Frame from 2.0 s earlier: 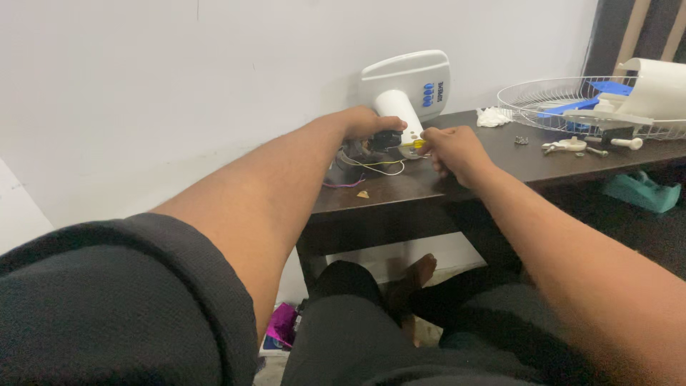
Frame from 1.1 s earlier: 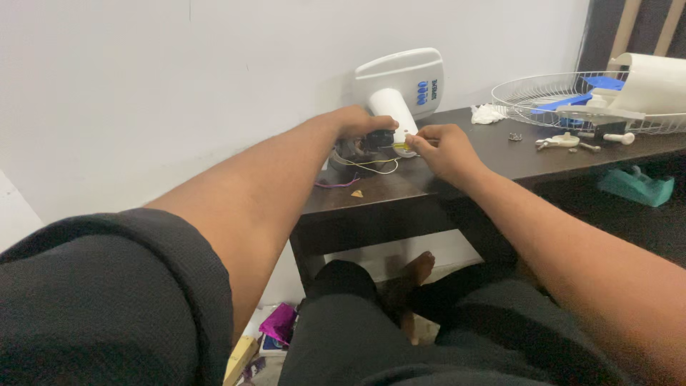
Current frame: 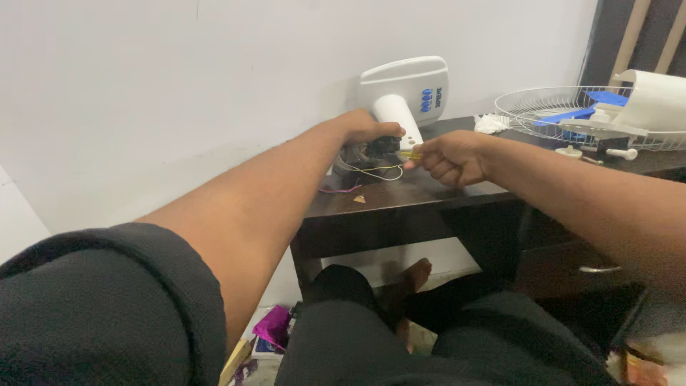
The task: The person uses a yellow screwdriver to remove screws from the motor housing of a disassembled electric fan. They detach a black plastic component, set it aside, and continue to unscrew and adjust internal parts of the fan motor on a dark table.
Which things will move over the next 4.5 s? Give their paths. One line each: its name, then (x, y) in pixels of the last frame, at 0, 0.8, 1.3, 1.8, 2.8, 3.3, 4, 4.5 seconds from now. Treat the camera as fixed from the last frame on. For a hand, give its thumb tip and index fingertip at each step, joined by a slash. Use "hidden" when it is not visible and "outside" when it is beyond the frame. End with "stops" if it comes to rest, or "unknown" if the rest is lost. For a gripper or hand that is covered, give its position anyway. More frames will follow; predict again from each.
right hand: (415, 145)/(410, 169) (413, 159)/(408, 154) (411, 154)/(422, 150) (412, 148)/(424, 149) (412, 144)/(422, 150) stops

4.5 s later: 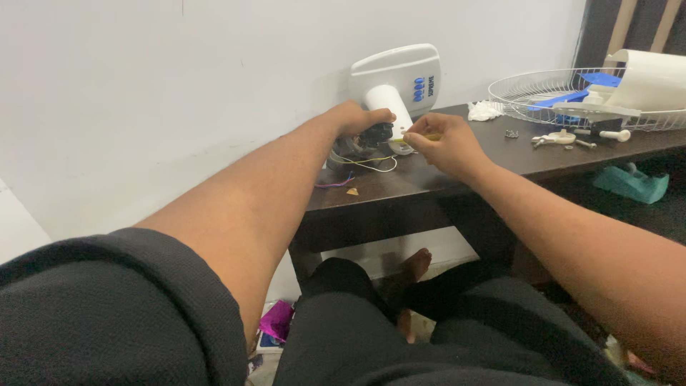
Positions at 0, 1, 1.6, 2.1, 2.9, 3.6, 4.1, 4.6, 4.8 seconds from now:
yellow screwdriver: (416, 138) (419, 136) (423, 149) hidden hidden (433, 159) stops
black plastic gearbox housing: (378, 132) (378, 132) (377, 130) (378, 133) (375, 127) (376, 125) (411, 110) (443, 103) (440, 104)
left hand: (392, 120)/(366, 126) (392, 119)/(367, 130) (390, 118)/(363, 123) (392, 119)/(367, 127) (389, 103)/(369, 126) (367, 102)/(359, 113) stops
right hand: (408, 138)/(411, 138) (409, 139)/(407, 136) (428, 147)/(425, 143) (380, 149)/(387, 151) (380, 143)/(385, 144) (382, 143)/(385, 132) (407, 123)/(404, 121) (439, 106)/(433, 109) (436, 103)/(431, 109)

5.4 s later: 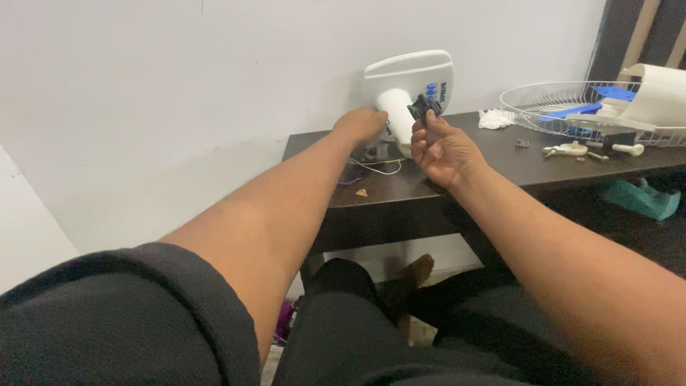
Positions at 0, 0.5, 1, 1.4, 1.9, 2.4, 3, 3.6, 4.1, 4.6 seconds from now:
black plastic gearbox housing: (423, 108) (410, 102) (445, 186) (420, 253) (415, 259) (410, 260) (413, 264) (410, 260) stops
left hand: (384, 114)/(376, 123) (388, 111)/(376, 105) (402, 181)/(401, 186) (411, 259)/(420, 255) (410, 268)/(418, 270) (407, 267)/(409, 273) (411, 271)/(410, 278) (414, 272)/(410, 275) stops
right hand: (429, 111)/(426, 116) (411, 122)/(408, 112) (445, 215)/(441, 209) (434, 272)/(425, 262) (436, 275)/(436, 271) (426, 282)/(427, 277) (430, 284)/(436, 281) (425, 281)/(429, 281) (424, 279)/(429, 277) (423, 281)/(431, 282)

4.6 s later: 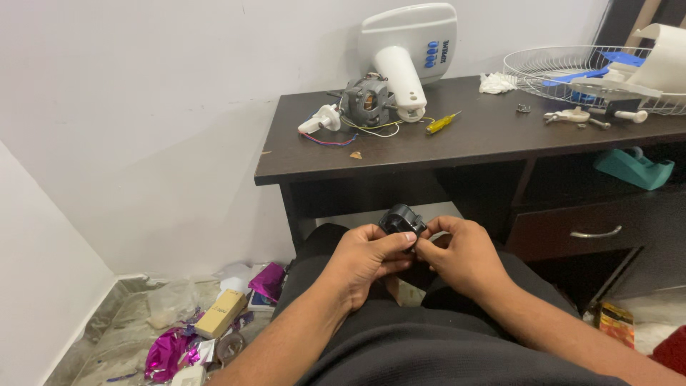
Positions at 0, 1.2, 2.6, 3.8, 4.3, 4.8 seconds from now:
black plastic gearbox housing: (402, 223) (400, 223) (454, 112) (445, 117) stops
left hand: (409, 235)/(400, 241) (409, 235)/(402, 241) (442, 124)/(441, 102) (436, 127)/(433, 108) stops
right hand: (417, 244)/(425, 246) (411, 241)/(421, 247) (526, 106)/(528, 108) (481, 133)/(484, 125) (463, 116)/(488, 112) (468, 115)/(489, 111)

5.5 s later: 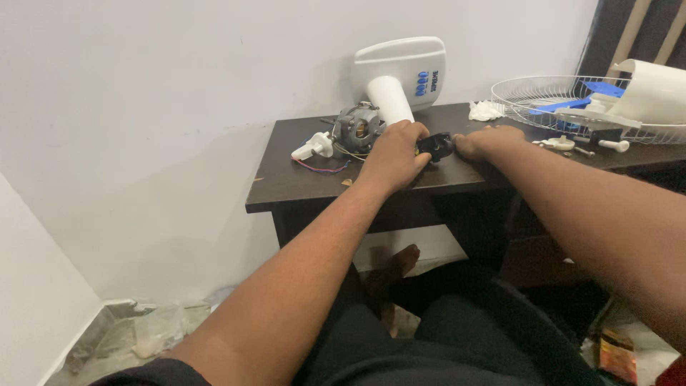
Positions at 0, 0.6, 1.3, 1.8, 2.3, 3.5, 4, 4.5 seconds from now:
yellow screwdriver: (425, 144) (425, 144) (425, 144) hidden hidden (417, 116) (446, 111) (406, 124)
black plastic gearbox housing: (435, 146) (437, 146) (519, 132) (562, 128) (593, 99) (558, 153) stops
grey metal fan motor with wires: (359, 128) (359, 128) (359, 128) (359, 128) (359, 128) (339, 108) (365, 127) (363, 134)
left hand: (427, 157)/(423, 139) (426, 155)/(425, 135) (430, 152)/(426, 131) (451, 138)/(441, 116) (483, 129)/(471, 103) (327, 75)/(307, 90) (362, 101)/(340, 104) (367, 117)/(351, 126)
right hand: (454, 139)/(477, 137) (472, 127)/(474, 132) (529, 120)/(528, 123) (586, 119)/(593, 129) (636, 72)/(622, 76) (419, 126)/(427, 114) (463, 107)/(450, 121) (411, 114)/(408, 129)

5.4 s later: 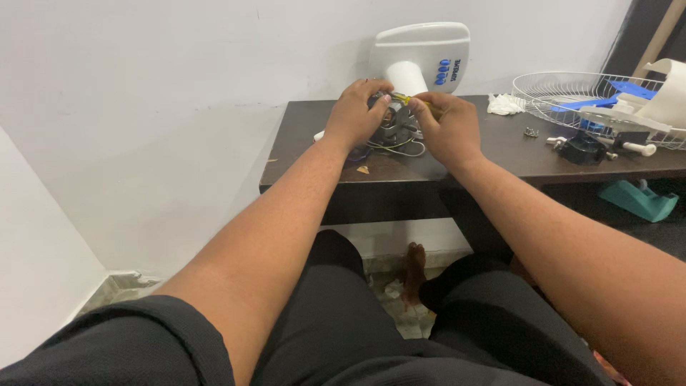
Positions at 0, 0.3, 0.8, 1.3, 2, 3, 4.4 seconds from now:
yellow screwdriver: (407, 100) (420, 102) (414, 113) stops
left hand: (385, 101)/(388, 90) (375, 93)/(376, 84) (367, 98)/(374, 84) (371, 97)/(372, 86) (369, 98)/(371, 86) (375, 96)/(374, 86) (378, 95)/(375, 88)
right hand: (412, 102)/(415, 101) (425, 94)/(425, 103) (421, 102)/(422, 105) (419, 101)/(417, 109) (421, 98)/(419, 110) (412, 112)/(416, 113) (412, 112)/(418, 113)

